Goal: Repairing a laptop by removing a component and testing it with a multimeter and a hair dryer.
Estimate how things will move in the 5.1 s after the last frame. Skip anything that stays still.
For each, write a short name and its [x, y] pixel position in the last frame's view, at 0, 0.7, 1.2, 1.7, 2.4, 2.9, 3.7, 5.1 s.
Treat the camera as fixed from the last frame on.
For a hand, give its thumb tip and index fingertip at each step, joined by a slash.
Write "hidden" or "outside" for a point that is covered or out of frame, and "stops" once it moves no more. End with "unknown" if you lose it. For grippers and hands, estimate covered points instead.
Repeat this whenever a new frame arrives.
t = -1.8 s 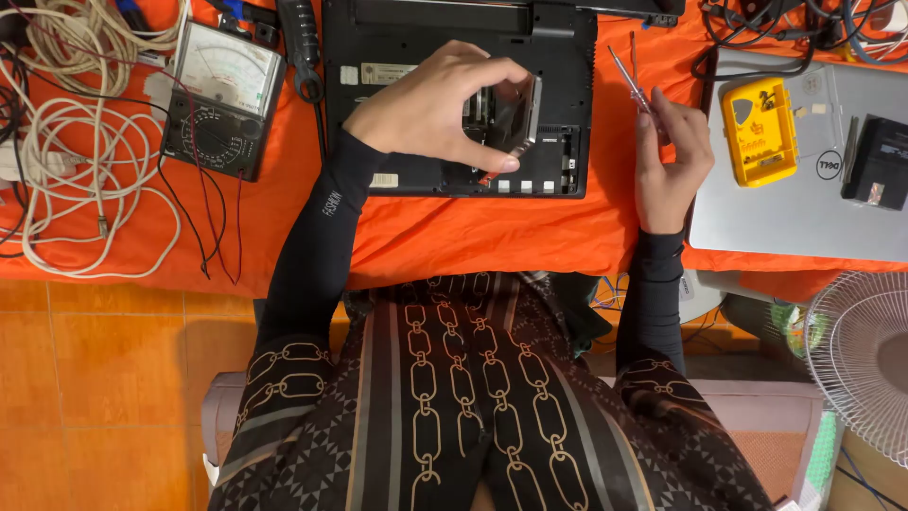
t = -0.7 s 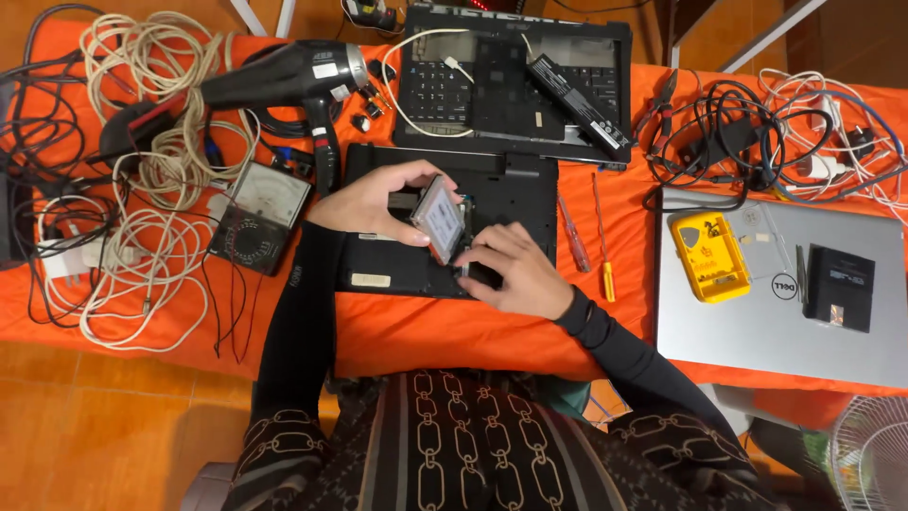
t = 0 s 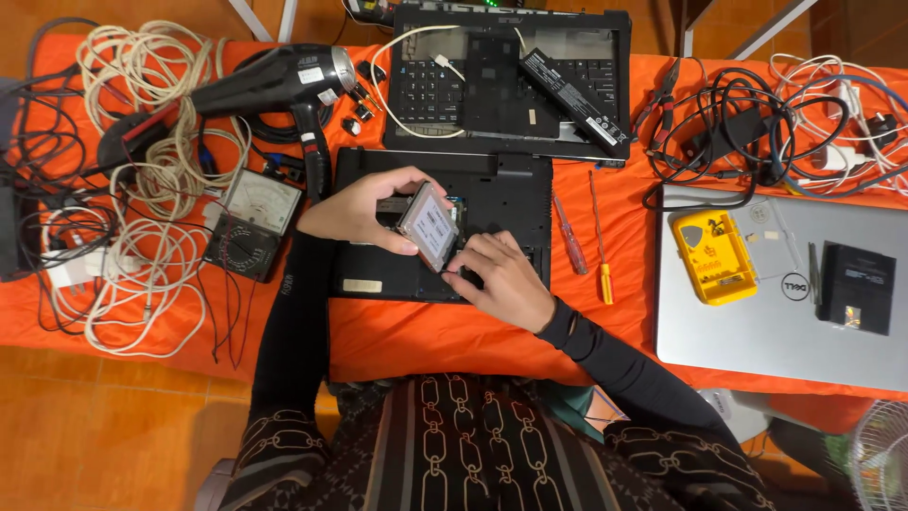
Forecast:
left hand: [411, 254]/[443, 199] [416, 260]/[448, 206] [428, 264]/[455, 200] [421, 271]/[465, 184] [423, 270]/[451, 204] [420, 265]/[451, 200] [419, 268]/[450, 204] [427, 254]/[436, 239]

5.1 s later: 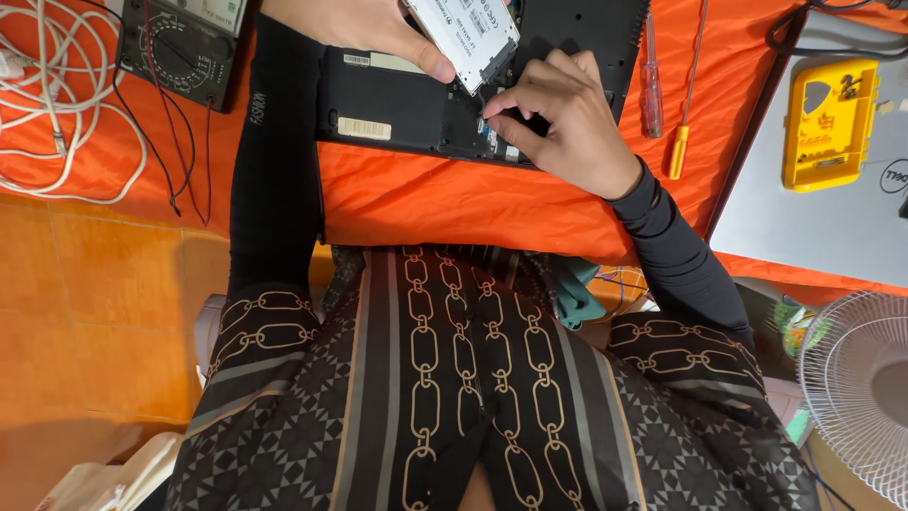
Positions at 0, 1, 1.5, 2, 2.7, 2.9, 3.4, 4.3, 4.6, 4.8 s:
silver laptop drive in metal caddy: [465, 28] [463, 49] [470, 51] [520, 31] [541, 20] [540, 17] [537, 12] [539, 8] stops
black drive connector cable: [491, 74] [492, 93] [498, 95] [502, 101] [508, 109] [505, 106] [500, 106] [509, 104] stops
left hand: [447, 74]/[460, 49] [444, 101]/[493, 45] [447, 111]/[501, 37] [490, 121]/outside [512, 99]/outside [505, 97]/outside [513, 101]/outside [504, 92]/outside [514, 96]/outside [514, 97]/outside
right hand: [493, 123]/[492, 116] [491, 132]/[498, 124] [486, 140]/[495, 121] [497, 135]/[509, 116] [501, 119]/[515, 108] [502, 118]/[510, 108] stops

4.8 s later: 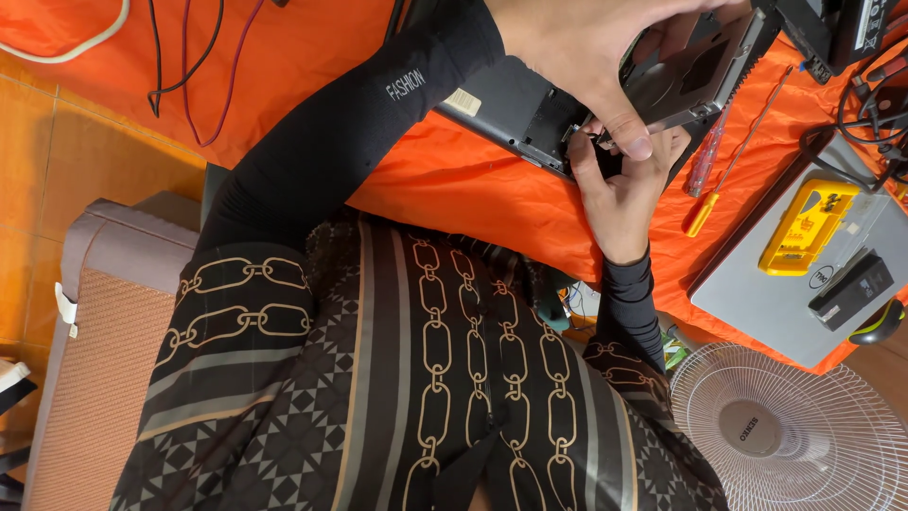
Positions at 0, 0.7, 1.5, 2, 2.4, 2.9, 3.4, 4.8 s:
silver laptop drive in metal caddy: [695, 71] [696, 71] [691, 72] [691, 71] [689, 71] [694, 70] [704, 47] [689, 32]
black drive connector cable: [594, 136] [595, 137] [597, 138] [597, 138] [597, 138] [596, 137] [624, 145] [648, 104]
left hand: [621, 142]/[725, 11] [626, 144]/[733, 14] [633, 148]/[721, 26] [633, 152]/[725, 25] [626, 144]/[728, 18] [627, 146]/[730, 15] [643, 142]/[724, 16] [656, 89]/[689, 8]
right hand: [575, 139]/[591, 135] [576, 138]/[590, 135] [574, 137]/[590, 138] [573, 138]/[587, 138] [572, 136]/[588, 138] [575, 139]/[587, 135] [594, 148]/[603, 145] [640, 116]/[651, 112]

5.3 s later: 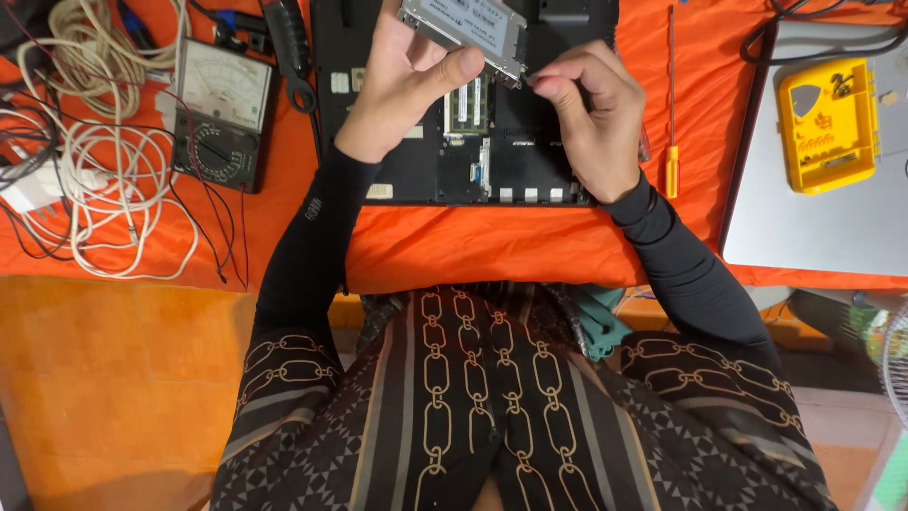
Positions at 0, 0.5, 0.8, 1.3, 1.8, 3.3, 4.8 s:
silver laptop drive in metal caddy: [465, 28] [454, 28] [459, 24] [465, 27] [472, 32] [504, 7] [530, 85]
black drive connector cable: [525, 77] [524, 72] [524, 70] [518, 79] [527, 76] [569, 18] [549, 6]
left hand: [471, 70]/outside [465, 47]/outside [473, 41]/outside [472, 32]/[463, 6] [477, 38]/[458, 0] outside/[469, 32] [496, 60]/[516, 54]
right hand: [540, 77]/[545, 81] [517, 102]/[540, 48] [534, 82]/[540, 70] [522, 94]/[539, 83] [536, 81]/[534, 68] [583, 35]/[591, 16] [598, 41]/[581, 74]

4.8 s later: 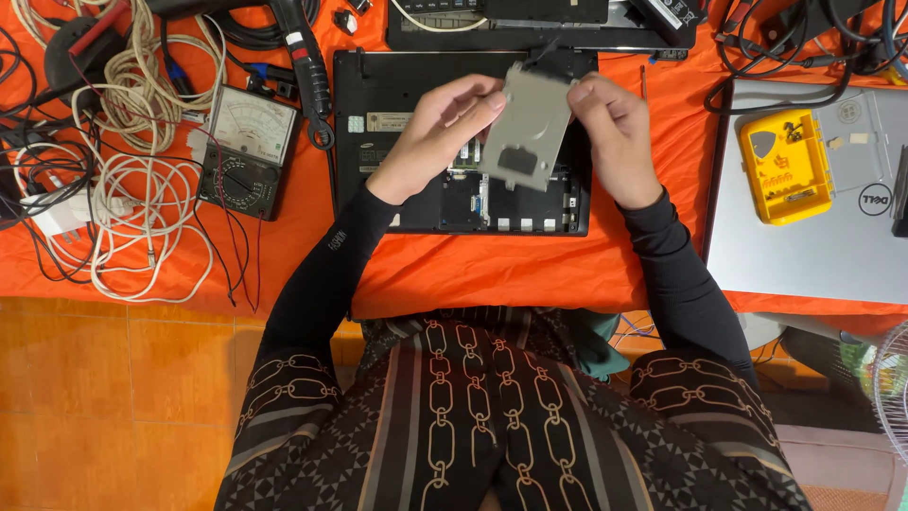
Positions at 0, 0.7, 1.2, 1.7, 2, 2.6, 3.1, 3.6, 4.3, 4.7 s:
silver laptop drive in metal caddy: [528, 128] [526, 168] [512, 150] [514, 116] [518, 116] [520, 117] [519, 119] [517, 116] stops
black drive connector cable: [542, 64] [554, 112] [544, 97] hidden hidden hidden [560, 105] [559, 98] stops
left hand: [498, 106]/[515, 103] [513, 135]/[525, 133] [505, 116]/[513, 116] [532, 149]/[504, 50] [519, 158]/[520, 65] [528, 162]/[524, 73] [512, 157]/[521, 77] [521, 155]/[517, 76] [518, 147]/[512, 68] [518, 148]/[510, 69]
right hand: [584, 92]/[571, 119] [564, 103]/[560, 87] [597, 79]/[564, 79] [560, 104]/[549, 126] [556, 107]/[556, 132] [559, 103]/[566, 131] [577, 95]/[563, 103] [594, 90]/[579, 75] [573, 108]/[580, 93] [571, 105]/[588, 95]

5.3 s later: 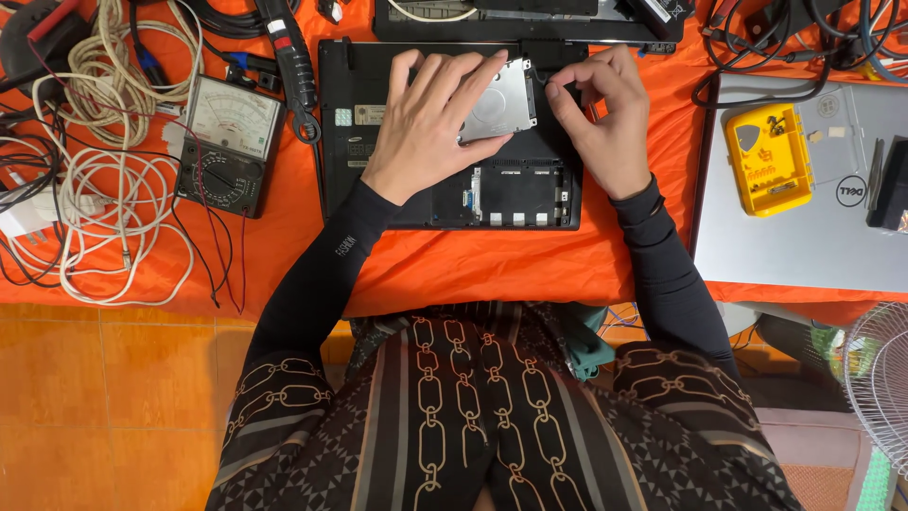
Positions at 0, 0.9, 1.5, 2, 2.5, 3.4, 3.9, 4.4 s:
silver laptop drive in metal caddy: [495, 102] [492, 98] [497, 101] [497, 108] [498, 105] [494, 100] [482, 82] [458, 30]
black drive connector cable: [541, 82] [544, 77] [537, 80] [541, 97] [545, 91] [541, 81] [596, 56] [612, 66]
left hand: [504, 136]/[499, 55] [503, 132]/[490, 51] [509, 137]/[501, 54] [497, 135]/[504, 63] [502, 141]/[503, 65] [507, 141]/[501, 50] [502, 127]/[481, 36] [458, 82]/outside
right hand: [550, 90]/[559, 84] [568, 80]/[574, 81] [546, 85]/[549, 79] [532, 105]/[529, 105] [539, 95]/[533, 107] [532, 90]/[532, 96] [608, 51]/[590, 27] [630, 61]/[624, 48]

